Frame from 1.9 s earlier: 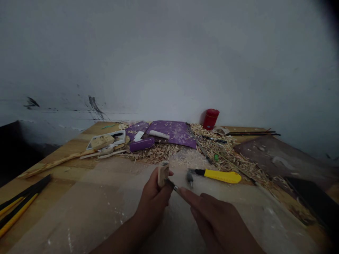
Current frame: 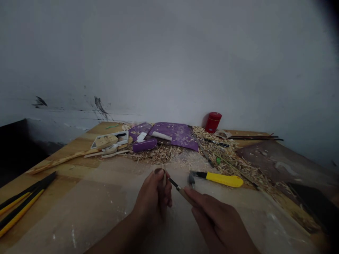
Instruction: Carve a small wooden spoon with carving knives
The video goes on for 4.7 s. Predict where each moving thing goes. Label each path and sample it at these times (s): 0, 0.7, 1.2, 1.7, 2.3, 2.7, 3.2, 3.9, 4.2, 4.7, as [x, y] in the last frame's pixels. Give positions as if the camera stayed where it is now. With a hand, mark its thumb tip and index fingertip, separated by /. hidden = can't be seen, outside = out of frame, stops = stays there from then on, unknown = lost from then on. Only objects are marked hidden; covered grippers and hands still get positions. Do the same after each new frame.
small wooden spoon: [162, 176] [166, 175] [170, 178] [167, 177] [163, 176] [167, 177] [168, 178] [167, 179] [165, 176] [167, 180]
wood-handled carving knife: [182, 193] [181, 189] [180, 193] [166, 187] [165, 183] [167, 181] [171, 185] [166, 184] [177, 190] [180, 196]
left hand: [164, 171]/[167, 178] [177, 183]/[176, 171] [179, 200]/[178, 184] unknown
right hand: [196, 211]/[184, 190] [197, 209]/[182, 189] [199, 216]/[181, 194] [191, 222]/[178, 193] [186, 217]/[179, 188] [185, 212]/[175, 188] [196, 215]/[181, 196] [183, 219]/[173, 195] [187, 205]/[175, 190] [198, 214]/[181, 196]

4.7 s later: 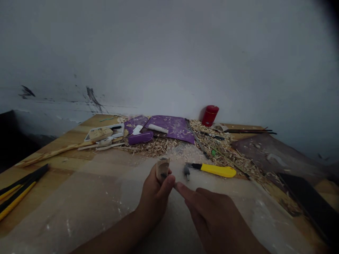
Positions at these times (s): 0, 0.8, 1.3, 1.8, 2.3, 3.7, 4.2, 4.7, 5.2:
small wooden spoon: [162, 171] [158, 167] [158, 166] [161, 169] [163, 176] [153, 171] stops
wood-handled carving knife: [174, 185] [158, 171] [157, 169] [166, 172] [166, 182] [155, 176] [158, 180] [156, 175] [158, 179]
left hand: [171, 173]/[170, 174] [162, 168]/[167, 176] [161, 168]/[166, 178] [172, 171]/[171, 167] [179, 181]/[173, 182] [167, 166]/[169, 181] [170, 170]/[165, 178] [167, 167]/[165, 181] [168, 170]/[162, 176]
right hand: [191, 202]/[175, 185] [179, 203]/[169, 182] [175, 202]/[167, 179] [185, 195]/[172, 178] [193, 206]/[175, 194] [175, 202]/[162, 188] [186, 212]/[169, 192] [180, 207]/[166, 184] [186, 213]/[170, 191]

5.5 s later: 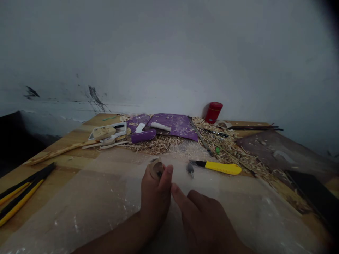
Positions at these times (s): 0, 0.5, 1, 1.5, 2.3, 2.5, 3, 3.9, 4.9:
small wooden spoon: [157, 171] [155, 169] [160, 169] [157, 170] [157, 167] [158, 166] [157, 165] [158, 151] [173, 157]
wood-handled carving knife: [160, 175] [158, 172] [162, 171] [162, 177] [161, 171] [161, 170] [160, 168] [195, 155] [194, 158]
left hand: [169, 165]/[166, 173] [168, 162]/[165, 174] [174, 164]/[169, 174] [173, 167]/[165, 173] [170, 163]/[165, 171] [170, 162]/[165, 171] [170, 161]/[166, 172] [159, 154]/[158, 144] [184, 162]/[181, 164]
right hand: [186, 207]/[172, 188] [183, 207]/[170, 184] [184, 197]/[172, 179] [192, 209]/[175, 187] [183, 205]/[171, 185] [181, 202]/[171, 182] [181, 198]/[171, 181] [199, 166]/[194, 156] [195, 167]/[195, 161]

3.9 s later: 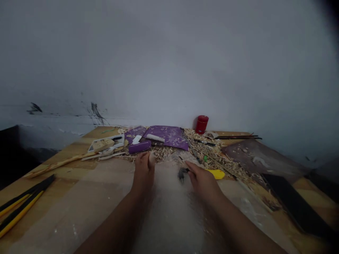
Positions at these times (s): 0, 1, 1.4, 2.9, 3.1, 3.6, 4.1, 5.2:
small wooden spoon: [152, 159] [164, 164] [163, 167] [158, 170] [157, 171] [159, 170] [160, 171] [155, 176]
wood-handled carving knife: [184, 162] [183, 165] [178, 171] [169, 178] [169, 178] [170, 180] [171, 181] [159, 180]
left hand: [153, 162]/[152, 154] [173, 169]/[171, 170] [172, 172]/[170, 168] [167, 179]/[164, 175] [168, 180]/[165, 175] [169, 178]/[167, 175] [168, 173]/[167, 176] [166, 174]/[164, 180]
right hand: [187, 172]/[183, 163] [184, 173]/[184, 167] [184, 179]/[179, 171] [184, 196]/[170, 179] [183, 195]/[170, 179] [184, 196]/[170, 179] [183, 197]/[171, 183] [183, 206]/[168, 187]

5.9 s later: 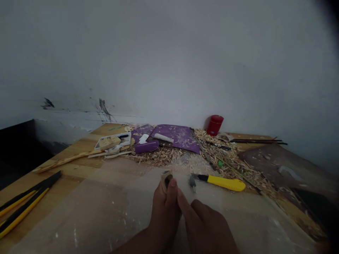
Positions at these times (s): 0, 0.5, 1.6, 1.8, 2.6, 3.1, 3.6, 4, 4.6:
wood-handled carving knife: [167, 182] [180, 197] [167, 188] [163, 188] [169, 187] [167, 183] [169, 181] [170, 187] [163, 184]
left hand: [173, 177]/[175, 192] [183, 184]/[175, 192] [175, 180]/[173, 192] [175, 178]/[173, 191] [179, 181]/[176, 191] [176, 177]/[173, 189] [179, 175]/[176, 189] [182, 181]/[174, 190] [170, 175]/[171, 191]
right hand: [190, 214]/[176, 192] [199, 214]/[181, 195] [190, 221]/[177, 201] [191, 221]/[178, 199] [197, 220]/[181, 197] [189, 217]/[177, 193] [191, 209]/[178, 188] [198, 217]/[178, 195] [187, 220]/[173, 197]

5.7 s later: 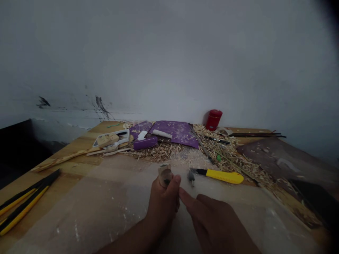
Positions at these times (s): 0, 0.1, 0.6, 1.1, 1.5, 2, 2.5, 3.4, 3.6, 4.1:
wood-handled carving knife: [167, 182] [166, 183] [164, 180] [166, 183] [163, 183] [160, 179] [169, 178] [169, 184] [167, 183] [164, 179]
left hand: [178, 175]/[175, 190] [176, 174]/[174, 191] [172, 173]/[173, 191] [177, 173]/[174, 188] [173, 174]/[175, 194] [169, 172]/[172, 188] [178, 174]/[175, 179] [180, 180]/[173, 188] [177, 177]/[173, 187] [172, 173]/[171, 188]
right hand: [195, 211]/[177, 191] [192, 212]/[176, 192] [185, 211]/[173, 190] [191, 211]/[176, 192] [188, 216]/[175, 193] [180, 209]/[169, 186] [196, 210]/[180, 188] [197, 220]/[180, 197] [191, 217]/[177, 192] [184, 211]/[172, 192]

